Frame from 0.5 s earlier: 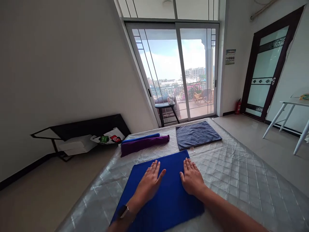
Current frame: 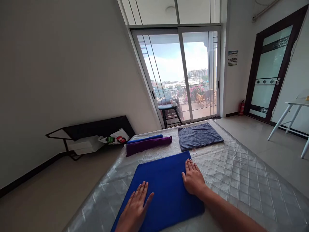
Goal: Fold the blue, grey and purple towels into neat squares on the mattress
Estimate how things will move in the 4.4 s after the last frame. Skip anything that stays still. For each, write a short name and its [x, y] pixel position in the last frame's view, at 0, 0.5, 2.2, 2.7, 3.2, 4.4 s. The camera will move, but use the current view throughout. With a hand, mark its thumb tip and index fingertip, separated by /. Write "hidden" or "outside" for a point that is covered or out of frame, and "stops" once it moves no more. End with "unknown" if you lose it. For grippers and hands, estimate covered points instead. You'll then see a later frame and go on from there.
flat folded blue towel: [164, 187] [164, 187] [156, 189] [155, 198] [158, 222] [203, 164]
left hand: [150, 200]/[152, 187] [145, 202]/[139, 189] unknown
right hand: [182, 172]/[186, 161] [184, 172]/[186, 161] [199, 197]/[193, 198] [197, 195]/[190, 198] [214, 192]/[206, 190] [228, 115]/[227, 118]

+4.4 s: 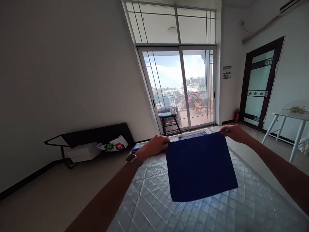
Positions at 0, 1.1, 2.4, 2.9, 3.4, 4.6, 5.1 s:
flat folded blue towel: [200, 166] [196, 143] stops
purple towel: [152, 152] [152, 152] [150, 153] [156, 186] [158, 184] hidden [158, 186]
left hand: [169, 141]/[169, 142] [183, 156]/[185, 156] [144, 173]/[146, 169] stops
right hand: [218, 130]/[218, 131] [216, 148]/[214, 147] [163, 152]/[165, 148] [165, 205]/[169, 205] [168, 200]/[167, 195] unknown

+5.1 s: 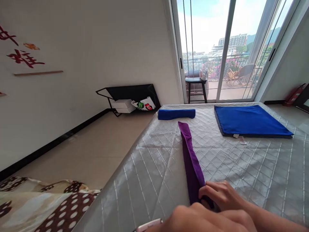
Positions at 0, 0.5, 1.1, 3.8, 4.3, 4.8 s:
purple towel: [193, 166] [191, 157] [193, 166] hidden hidden [233, 222]
right hand: [205, 200]/[199, 202] [205, 202]/[199, 202] [208, 195]/[200, 192] unknown

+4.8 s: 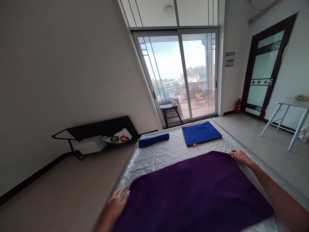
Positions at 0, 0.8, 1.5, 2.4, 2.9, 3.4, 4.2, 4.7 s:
left hand: [125, 192]/[127, 190] [135, 184]/[138, 179] [143, 187]/[146, 179] [144, 186]/[147, 178] [188, 170]/[186, 161] [146, 181]/[145, 173] unknown
right hand: [229, 151]/[229, 153] [228, 153]/[223, 149] [218, 162]/[218, 155] [213, 157]/[212, 150] [212, 157]/[211, 150] [213, 156]/[211, 150] [199, 164]/[199, 156] [219, 153]/[220, 147]

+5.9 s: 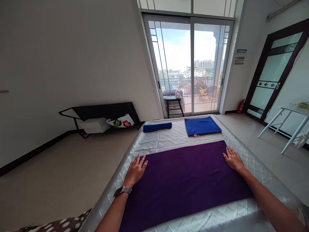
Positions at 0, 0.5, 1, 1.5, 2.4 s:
left hand: [145, 163]/[145, 156] [151, 188]/[150, 175] [149, 190]/[152, 178] [144, 172]/[143, 164] [142, 162]/[141, 157]
right hand: [224, 153]/[226, 147] [171, 184]/[173, 168] [230, 170]/[231, 165] [217, 157]/[218, 149] [219, 148]/[220, 142]

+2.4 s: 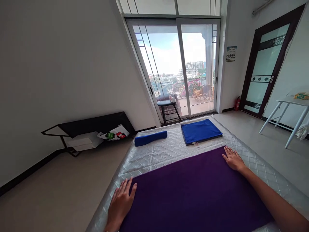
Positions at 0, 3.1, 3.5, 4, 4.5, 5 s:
purple towel: [189, 193] [170, 213] [172, 206] [173, 202] [174, 202] [171, 198]
left hand: [134, 187]/[133, 179] outside [136, 175]/[135, 176] [136, 173]/[136, 173] [155, 174]/[155, 166] [147, 171]/[149, 170]
right hand: [222, 154]/[223, 148] [185, 158]/[186, 159] [186, 157]/[187, 159] [188, 155]/[187, 155] stops

